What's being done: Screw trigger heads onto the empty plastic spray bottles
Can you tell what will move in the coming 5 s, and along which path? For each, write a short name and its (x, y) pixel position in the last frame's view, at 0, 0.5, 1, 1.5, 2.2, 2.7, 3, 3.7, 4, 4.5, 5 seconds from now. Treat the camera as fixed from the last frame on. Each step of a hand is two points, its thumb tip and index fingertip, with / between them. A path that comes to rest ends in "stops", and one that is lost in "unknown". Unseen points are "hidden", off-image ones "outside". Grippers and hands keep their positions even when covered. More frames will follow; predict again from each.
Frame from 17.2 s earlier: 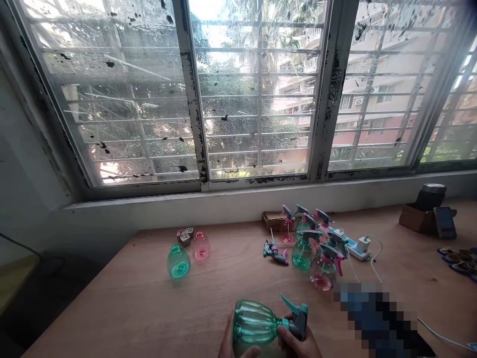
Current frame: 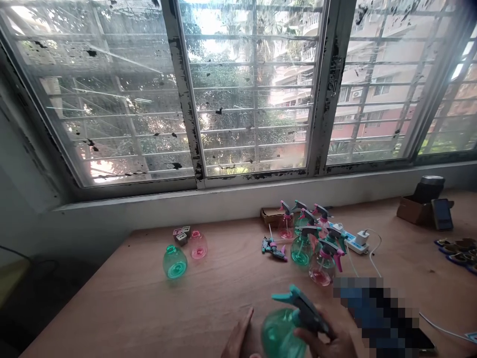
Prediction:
green ribbed plastic bottle: (174, 262) (174, 262) (174, 262) (177, 264) (231, 258) (225, 241) (229, 243) (217, 248) (217, 248) (228, 251) (235, 248)
grey and teal trigger head: (268, 247) (268, 247) (268, 247) (268, 247) (268, 247) (259, 246) (249, 255) (264, 251) (261, 251) (252, 264) (256, 259)
left hand: (255, 356)/(251, 313) (255, 340)/(255, 320) (217, 300)/(212, 291) (184, 265)/(167, 263) (237, 273)/(225, 257) (225, 253)/(224, 248) (220, 249)/(224, 245) (200, 249)/(207, 244) (201, 248)/(209, 245) (214, 248)/(221, 250) (233, 259)/(226, 245)

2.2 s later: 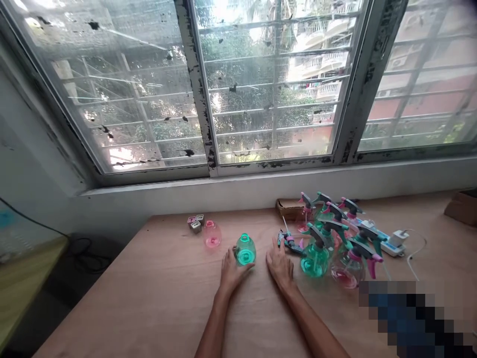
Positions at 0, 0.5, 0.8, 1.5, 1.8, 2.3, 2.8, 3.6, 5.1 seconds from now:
green ribbed plastic bottle: (245, 250) (240, 232) (244, 234) (230, 238) (230, 238) (242, 243) (249, 239) (248, 241) (253, 240)
grey and teal trigger head: (285, 240) (274, 238) (264, 246) (281, 244) (277, 245) (268, 257) (272, 253) (270, 253) (276, 248)
left hand: (251, 264)/(238, 247) (239, 244)/(238, 238) (234, 239)/(237, 235) (213, 237)/(219, 233) (214, 237)/(222, 234) (227, 238)/(234, 239) (247, 249)/(239, 235) (244, 244)/(236, 239) (252, 251)/(243, 235)
right hand: (271, 250)/(274, 236) (266, 248)/(268, 236) (260, 251)/(263, 244) (287, 235)/(279, 242) (282, 236)/(275, 245) (257, 256)/(258, 252) (263, 248)/(266, 248) (262, 248)/(265, 248) (269, 246)/(270, 246)

